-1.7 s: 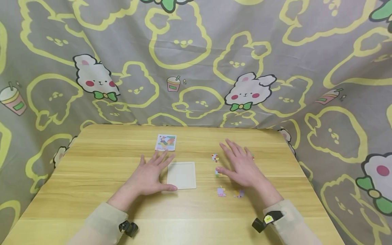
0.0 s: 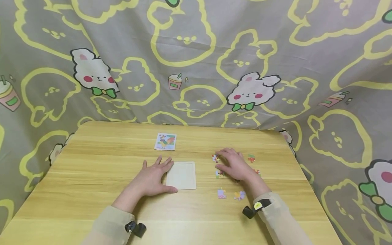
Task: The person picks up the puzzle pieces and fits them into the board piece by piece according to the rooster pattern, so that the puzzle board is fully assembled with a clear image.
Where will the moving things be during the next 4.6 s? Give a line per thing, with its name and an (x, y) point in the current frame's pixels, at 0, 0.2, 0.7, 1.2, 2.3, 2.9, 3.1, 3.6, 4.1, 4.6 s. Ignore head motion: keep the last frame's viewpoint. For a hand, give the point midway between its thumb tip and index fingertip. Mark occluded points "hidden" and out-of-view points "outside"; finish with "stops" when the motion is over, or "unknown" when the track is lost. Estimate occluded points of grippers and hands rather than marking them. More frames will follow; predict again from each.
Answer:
white puzzle piece with red sun: (216, 158) (216, 158) (216, 158) (216, 159) (205, 160) (194, 162) (190, 164) (182, 166) (178, 168) (174, 168)
right hand: (216, 160) (216, 159) (216, 160) (216, 160) (206, 161) (195, 164) (190, 165) (181, 167) (176, 170) (173, 169)

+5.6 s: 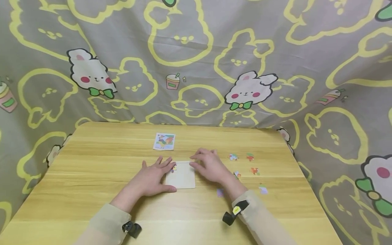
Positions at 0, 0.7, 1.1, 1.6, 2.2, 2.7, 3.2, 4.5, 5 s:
light blue puzzle piece: (233, 157) (233, 157) (233, 156) (231, 158) (230, 158) (229, 158) (226, 156) (197, 159) (187, 163)
right hand: (190, 162) (231, 157) (234, 159) (233, 160) (232, 158) (233, 159) (229, 156) (200, 159) (190, 162)

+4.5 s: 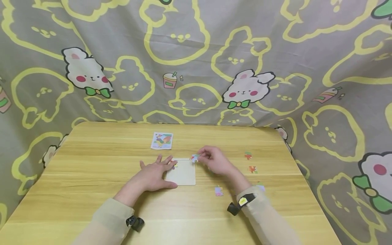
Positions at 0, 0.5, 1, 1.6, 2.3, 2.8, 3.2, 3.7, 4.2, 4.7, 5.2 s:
light blue puzzle piece: (194, 159) (184, 163) stops
right hand: (197, 158) (187, 161) (182, 161) (181, 163) (181, 164) (193, 162) (211, 162) (232, 159) (245, 157) (250, 157) (251, 156)

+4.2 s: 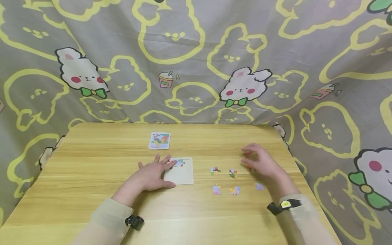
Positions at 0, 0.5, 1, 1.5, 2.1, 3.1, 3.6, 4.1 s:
green and red puzzle piece: (246, 154) (247, 154) (247, 153) (244, 154) (239, 154) (222, 157) (211, 158) (202, 160)
right hand: (243, 156) (247, 155) (248, 154) (245, 155) (241, 154) (222, 158) (212, 159) (201, 161)

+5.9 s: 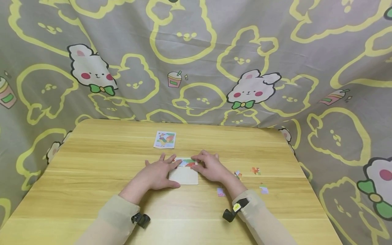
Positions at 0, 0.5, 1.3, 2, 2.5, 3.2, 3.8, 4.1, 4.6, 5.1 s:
blue, green and brown puzzle piece: (220, 172) (220, 172) (220, 172) (220, 172) (220, 172) (220, 172) (219, 173) (219, 173) (219, 172) (208, 170)
left hand: (181, 174) (190, 173) (182, 173) unknown
right hand: (191, 164) (190, 164) (190, 164) (198, 161) (221, 166) (220, 174) (220, 175) (219, 175) (218, 174) (208, 170)

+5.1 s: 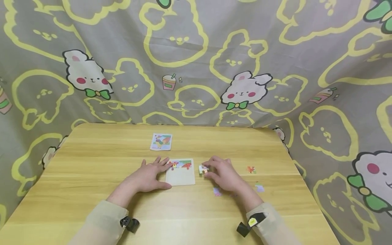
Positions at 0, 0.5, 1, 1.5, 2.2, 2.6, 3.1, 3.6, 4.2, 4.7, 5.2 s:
blue, green and brown puzzle piece: (203, 169) (195, 171) (184, 173) (176, 172) stops
right hand: (203, 170) (195, 171) (183, 173) (175, 172) (172, 172) (172, 171) (174, 171) (174, 171) (199, 168) (224, 170) (234, 177)

